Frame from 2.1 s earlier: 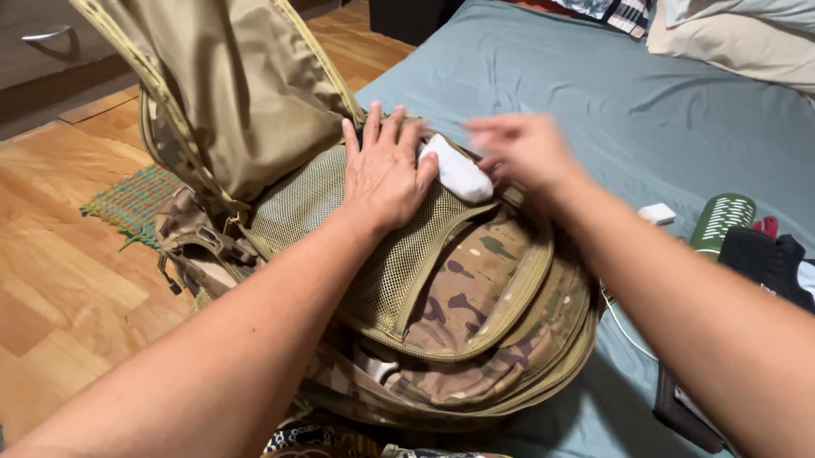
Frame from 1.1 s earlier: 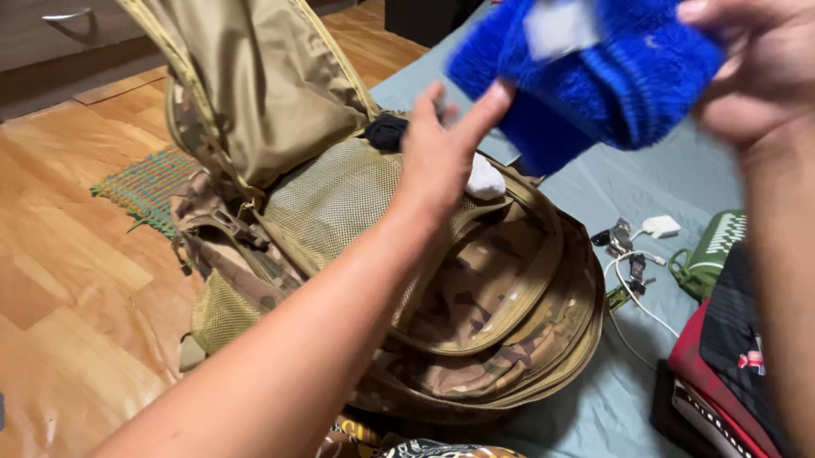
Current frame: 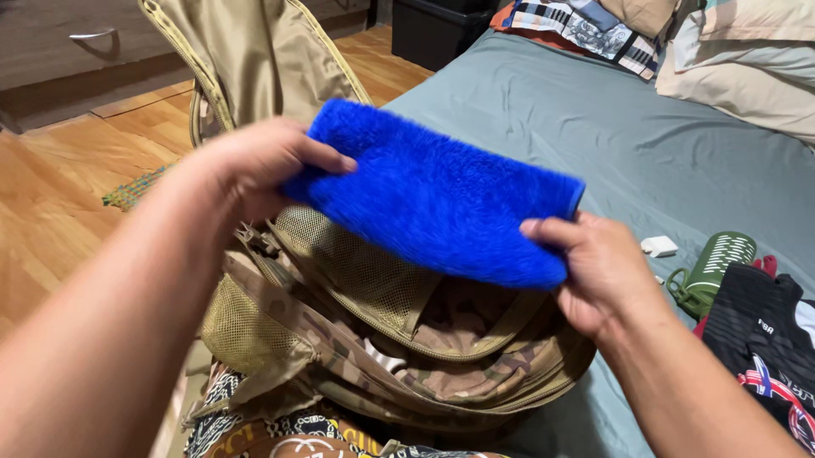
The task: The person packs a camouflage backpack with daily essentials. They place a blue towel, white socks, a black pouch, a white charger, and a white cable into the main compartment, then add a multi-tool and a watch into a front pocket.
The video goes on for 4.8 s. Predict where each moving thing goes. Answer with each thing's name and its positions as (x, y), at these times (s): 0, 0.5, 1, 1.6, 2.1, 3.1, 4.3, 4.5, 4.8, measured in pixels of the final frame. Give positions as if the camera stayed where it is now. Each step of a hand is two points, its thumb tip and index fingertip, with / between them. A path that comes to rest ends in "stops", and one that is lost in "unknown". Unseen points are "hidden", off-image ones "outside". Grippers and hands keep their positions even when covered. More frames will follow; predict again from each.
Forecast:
blue towel: (436, 197) (408, 241) (412, 244) (377, 232) (374, 227) (401, 243) (392, 237) (392, 238) (393, 246)
left hand: (350, 164)/(362, 157) (385, 171)/(356, 144) (368, 177)/(336, 155) (462, 196)/(435, 145) (489, 189)/(482, 140) (442, 147)/(409, 83) (310, 92)/(249, 41) (362, 172)/(316, 136) (372, 180)/(342, 143)
right hand: (525, 223)/(518, 208) (483, 272)/(519, 205) (480, 277)/(483, 237) (455, 258)/(463, 222) (452, 269)/(461, 242) (524, 249)/(530, 226) (431, 251)/(474, 197) (444, 265)/(482, 215) (439, 273)/(460, 233)

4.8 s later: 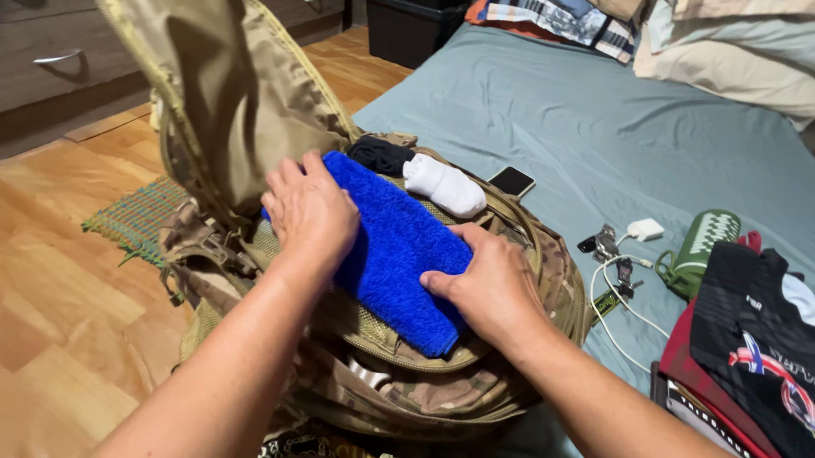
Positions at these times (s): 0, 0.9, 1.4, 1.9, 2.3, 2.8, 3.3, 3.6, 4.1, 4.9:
silver and black multi-tool: (588, 244) (588, 244) (589, 229) (590, 248) (590, 268) (625, 192) (510, 200) (419, 145) (414, 177) (417, 178)
left hand: (353, 186)/(319, 151) (447, 191)/(416, 147) (446, 188)/(415, 145) (445, 189)/(414, 146) (444, 189)/(413, 147) (478, 164)/(451, 123) (509, 202)/(506, 217) (444, 153)/(409, 133) (415, 192)/(405, 163) (415, 195)/(406, 166)
right hand: (424, 279)/(443, 236) (571, 310)/(579, 284) (595, 252)/(590, 216) (581, 274)/(577, 258) (591, 287)/(591, 277) (656, 187)/(646, 184) (531, 198)/(518, 194) (599, 232)/(597, 239) (610, 344)/(616, 338) (559, 285)/(559, 285)

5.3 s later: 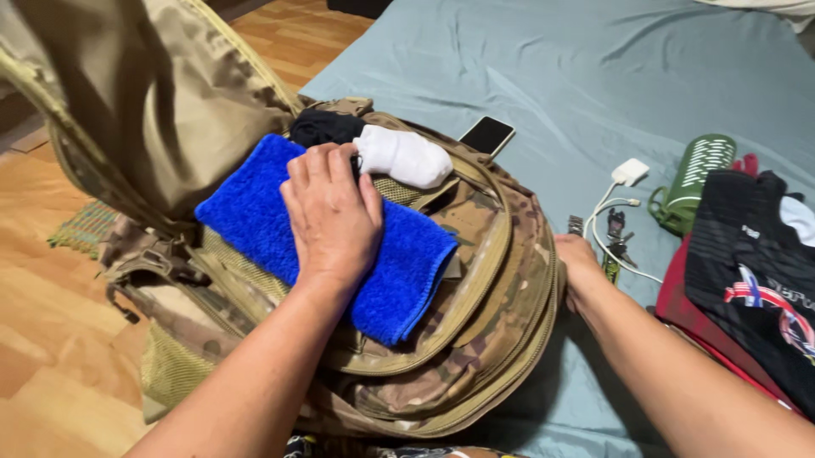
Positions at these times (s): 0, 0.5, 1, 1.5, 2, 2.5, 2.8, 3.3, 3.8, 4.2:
white charger with cable: (629, 172) (629, 172) (629, 172) (629, 172) (629, 172) (626, 197) (627, 201) (626, 201) (624, 201) (623, 208)
silver and black multi-tool: (355, 164) (354, 166) (357, 166) (361, 160) (345, 173) (335, 198) (336, 204) (334, 211) stops
left hand: (367, 179)/(350, 149) (365, 177)/(352, 150) (368, 179)/(355, 150) (369, 169)/(348, 144) (362, 178)/(327, 134) (345, 222)/(324, 189) (355, 231)/(325, 193) (356, 238)/(322, 197) (344, 236)/(317, 188) (346, 237)/(320, 193)
right hand: (533, 242)/(533, 248) (540, 251)/(541, 239) (542, 258)/(543, 252) (535, 206)/(537, 211) (588, 251)/(584, 255) (593, 302)/(600, 296) (642, 243)/(644, 241) (697, 255)/(699, 254) (603, 335)/(625, 329) (623, 341)/(642, 323)

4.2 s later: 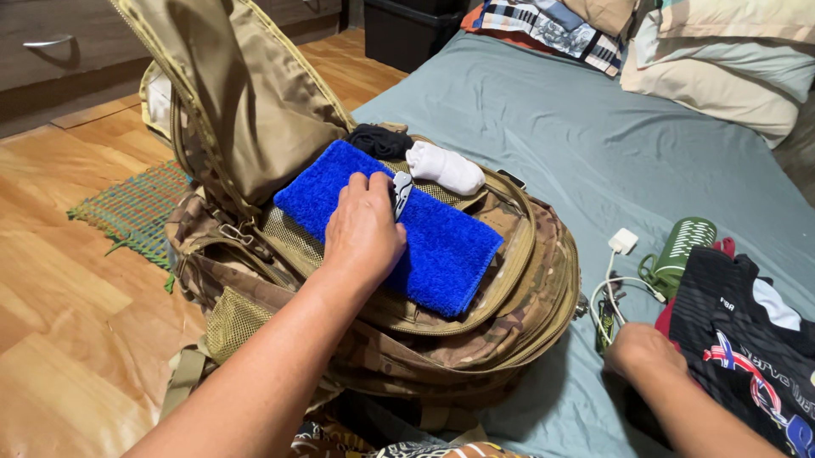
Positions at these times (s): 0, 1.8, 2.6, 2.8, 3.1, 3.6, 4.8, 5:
white charger with cable: (623, 242) (532, 248) (449, 245) (425, 233) (445, 259) (455, 302) (516, 230) (513, 234)
left hand: (399, 224)/(385, 184) (593, 140)/(613, 139) (431, 97)/(444, 87) (416, 79)/(431, 68) (447, 93)/(462, 85) (392, 79)/(409, 65) (471, 107)/(485, 136) (508, 101)/(488, 121)
right hand: (612, 363)/(630, 349) outside (492, 223)/(476, 208) (501, 204)/(480, 202) (508, 182)/(485, 180) (469, 245)/(454, 230) (537, 132)/(517, 126) (532, 137)/(513, 135)

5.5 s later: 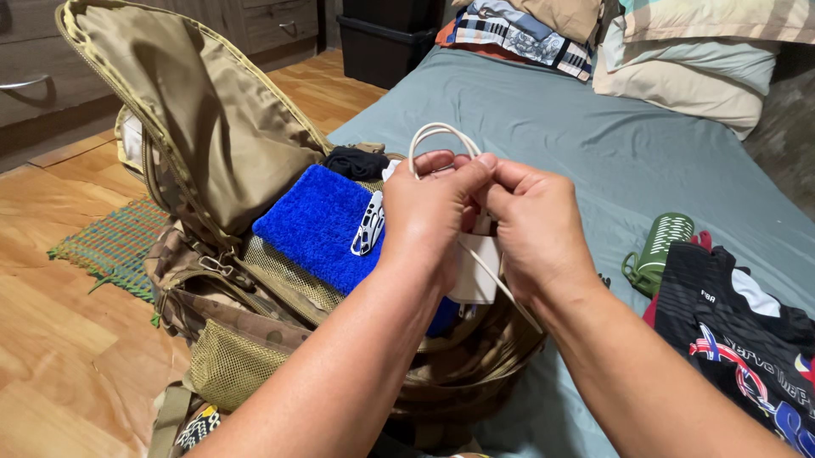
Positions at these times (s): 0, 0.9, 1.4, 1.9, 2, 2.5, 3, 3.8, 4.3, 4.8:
rolled white socks: (392, 170) (392, 170) (392, 170) (392, 170) (392, 170) (392, 170) (392, 170) (430, 189) (413, 186) (413, 184)
white charger with cable: (474, 268) (495, 260) (442, 259) (466, 277) (475, 273) (490, 237) (436, 227) (450, 233) (455, 239) (455, 239)
silver and black multi-tool: (369, 224) (369, 224) (369, 224) (369, 224) (369, 224) (359, 214) (354, 157) hidden hidden hidden
left hand: (487, 157)/(455, 155) (425, 179)/(422, 194) (321, 157)/(322, 150) (325, 155)/(334, 152) (321, 163)/(334, 164) (380, 228)/(347, 199) (371, 184)/(358, 148) (417, 221)/(400, 175) (415, 225)/(394, 175) (409, 226)/(387, 165)
right hand: (474, 175)/(452, 171) (472, 163)/(455, 168) (407, 175)/(397, 183) (412, 198)/(398, 211) (426, 198)/(415, 208) (447, 157)/(433, 165) (403, 192)/(401, 185) (459, 209)/(442, 168) (424, 196)/(433, 183) (409, 228)/(421, 180)

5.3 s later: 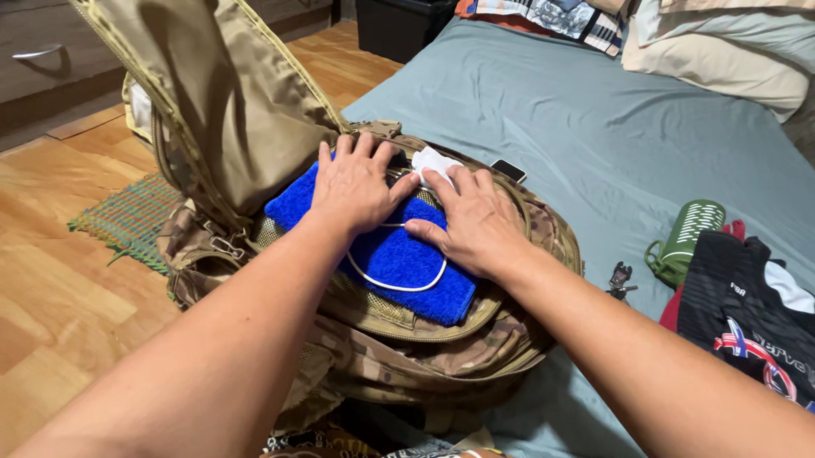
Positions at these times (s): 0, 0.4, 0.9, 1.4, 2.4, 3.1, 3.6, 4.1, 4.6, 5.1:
silver and black multi-tool: hidden hidden hidden hidden (381, 206) hidden hidden hidden (390, 202) (423, 165)
left hand: (418, 178)/(390, 147) (449, 184)/(441, 151) (446, 193)/(432, 157) (449, 196)/(435, 164) (137, 123)/(50, 90) (399, 187)/(408, 172) (455, 248)/(450, 238) (444, 199)/(395, 93) (257, 52)/(254, 30) (337, 80)/(349, 38)
right hand: (411, 229)/(427, 171) (479, 166)/(472, 149) (470, 156)/(473, 158) (469, 173)/(472, 172) (409, 213)/(391, 207) (400, 207)/(385, 193) (506, 223)/(495, 220) (499, 158)/(479, 152) (443, 184)/(415, 167) (449, 195)/(440, 153)

